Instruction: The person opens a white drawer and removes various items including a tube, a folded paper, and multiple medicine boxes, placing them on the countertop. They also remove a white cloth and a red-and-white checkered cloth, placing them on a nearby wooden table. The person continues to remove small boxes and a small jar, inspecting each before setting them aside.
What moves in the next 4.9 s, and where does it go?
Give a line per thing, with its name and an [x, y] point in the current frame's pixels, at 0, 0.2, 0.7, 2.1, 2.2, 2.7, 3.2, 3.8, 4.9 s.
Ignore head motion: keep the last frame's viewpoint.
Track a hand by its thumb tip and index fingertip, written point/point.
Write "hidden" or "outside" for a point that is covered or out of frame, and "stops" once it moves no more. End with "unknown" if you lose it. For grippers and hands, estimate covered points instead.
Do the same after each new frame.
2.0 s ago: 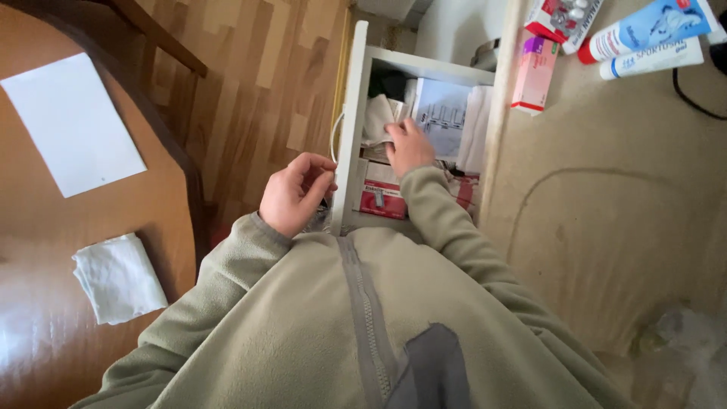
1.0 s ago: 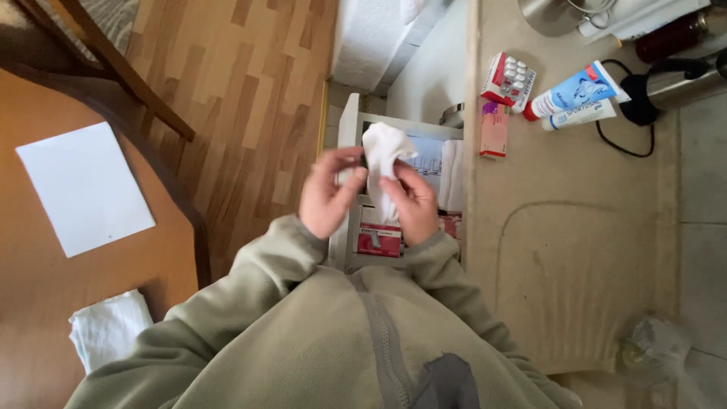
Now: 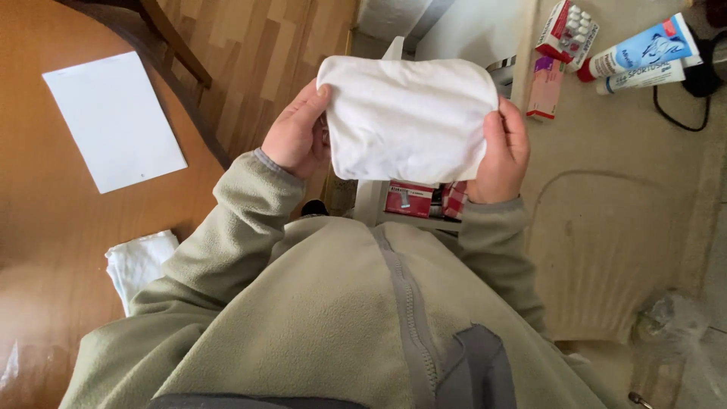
small white cloth: [407, 119] [407, 128] [390, 109] [159, 270] [153, 272] [141, 267] stops
white SNUP box: [410, 168] [410, 168] [410, 168] [410, 168] [410, 168] [410, 168] [410, 168] [417, 168] [442, 157]
left hand: [325, 88]/[336, 75] [331, 94]/[354, 86] [363, 111]/[368, 95] [142, 259]/[138, 245] [136, 264]/[129, 247] [58, 272]/[41, 264] [221, 154]/[214, 140] [356, 152]/[354, 126] [429, 175]/[434, 141]
right hand: [494, 115]/[495, 100] [482, 123]/[494, 90] [371, 178]/[370, 119] [322, 197]/[312, 168] [322, 202]/[308, 172] [444, 127]/[444, 118] [456, 184]/[457, 180] [420, 190]/[439, 159] [437, 180]/[444, 152]

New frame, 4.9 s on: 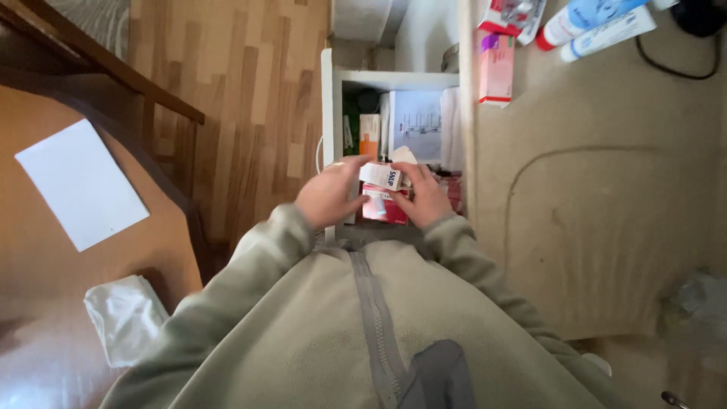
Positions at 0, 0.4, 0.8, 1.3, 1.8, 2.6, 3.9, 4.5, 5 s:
white SNUP box: [381, 175] [387, 164] [362, 149] [388, 170] [380, 192] [368, 204] [363, 211] [363, 203] [501, 141]
left hand: [367, 197]/[368, 160] [380, 180]/[383, 152] [362, 175]/[350, 141] [383, 193]/[376, 159] [386, 202]/[382, 161] [372, 204]/[377, 165] [366, 208]/[369, 169] [357, 204]/[358, 165] [360, 192]/[353, 149]
right hand: [390, 196]/[391, 166] [405, 192]/[431, 142] [396, 182]/[396, 164] [426, 152]/[418, 146] [405, 162]/[404, 145] [406, 174]/[403, 153] [388, 186]/[384, 170] [378, 188]/[372, 172] [513, 142]/[533, 112]

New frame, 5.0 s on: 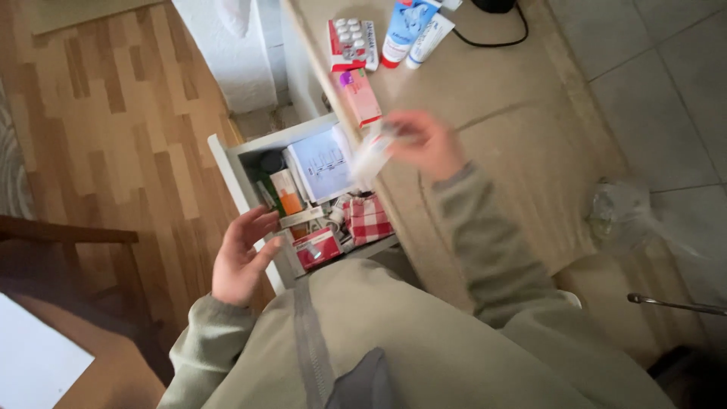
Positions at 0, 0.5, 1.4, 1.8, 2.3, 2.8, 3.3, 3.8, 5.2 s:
white SNUP box: [374, 152] [453, 38] [439, 50] stops
red Aloksilin box: [317, 248] [317, 248] [317, 248] [313, 251] [318, 249] [315, 250] [266, 237] [249, 242] [195, 264]
left hand: [280, 243]/[259, 209] [279, 225]/[267, 207] [224, 231]/[226, 220] [214, 241]/[217, 230] [194, 255]/[198, 244] [200, 262]/[204, 250] [243, 252]/[242, 232] [229, 256]/[226, 237] [220, 271]/[230, 228]
right hand: [387, 148]/[390, 120] [461, 39]/[474, 6] [437, 106]/[442, 96] [329, 236]/[329, 223] [329, 239]/[335, 221] [328, 239]/[330, 221] [296, 228]/[306, 205] [276, 234]/[287, 211] [196, 295]/[167, 249]

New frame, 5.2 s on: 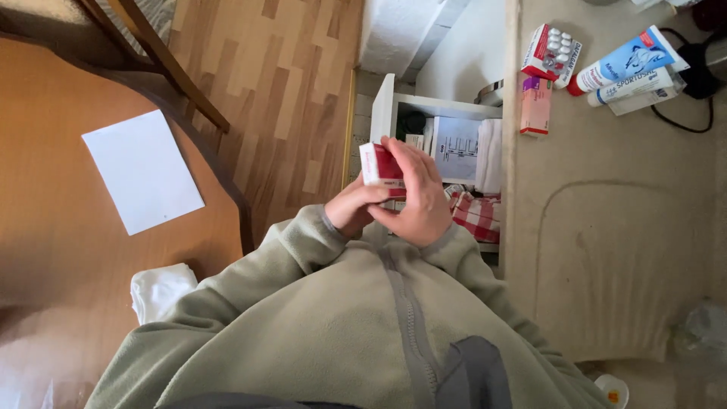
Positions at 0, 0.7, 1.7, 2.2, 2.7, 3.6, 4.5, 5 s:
red Aloksilin box: [384, 168] [382, 164] [360, 183] [366, 192] [364, 198] [425, 180] [560, 137] [571, 114]
left hand: [391, 186]/[398, 156] [346, 153]/[395, 169] [347, 152]/[346, 142] [350, 157]/[351, 148] [351, 165]/[350, 156] [335, 168]/[347, 168] [402, 211]/[409, 209] [408, 222]/[413, 225]
right hand: [366, 195]/[392, 142] [375, 193]/[422, 134] [395, 185]/[404, 158] [402, 191]/[412, 166] [400, 195]/[409, 171] [449, 185]/[457, 165] [549, 159]/[560, 159] [570, 129]/[572, 137]

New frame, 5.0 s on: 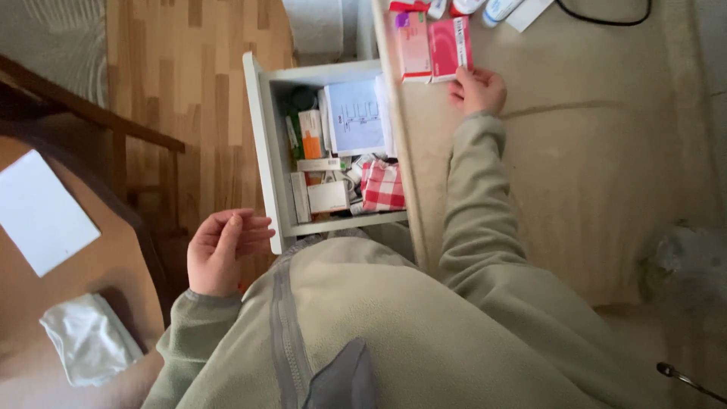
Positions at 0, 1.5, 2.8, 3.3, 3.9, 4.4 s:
red Aloksilin box: [450, 48] [432, 50] stops
white Hemomycin box with orange stripe: [327, 197] [324, 198] [286, 184] [268, 174] [264, 173] [272, 169]
left hand: [236, 216]/[252, 216] [207, 233]/[221, 228] [253, 195]/[237, 180] [231, 189]/[223, 182] [228, 190]/[220, 181] [236, 185]/[229, 176]
right hand: [460, 65]/[470, 72] [332, 193]/[339, 179] [321, 174]/[329, 167] [302, 177]/[311, 165] [298, 175]/[306, 164] [304, 172]/[312, 160]

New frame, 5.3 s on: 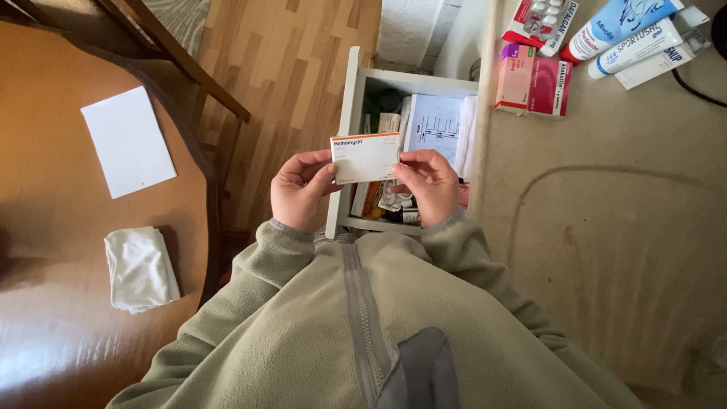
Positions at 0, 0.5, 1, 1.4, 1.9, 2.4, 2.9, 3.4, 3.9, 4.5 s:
white Hemomycin box with orange stripe: [366, 158] [428, 131] [558, 101] [563, 95] [558, 88] [553, 85] stops
left hand: [334, 165]/[326, 155] [339, 176]/[335, 160] [346, 177]/[344, 161] [349, 178]/[347, 161] [347, 177]/[347, 165] [342, 173]/[343, 165] [342, 177]/[342, 164] [333, 178]/[334, 166] [330, 179]/[330, 167] [336, 176]/[332, 164]
right hand: [393, 169]/[404, 158] [453, 145]/[466, 138] [552, 123]/[586, 119] [559, 121]/[580, 125] [557, 109]/[570, 115] [557, 111]/[568, 112] [511, 136]/[520, 135] [407, 171]/[407, 165] [402, 176]/[403, 167] [408, 176]/[423, 158]

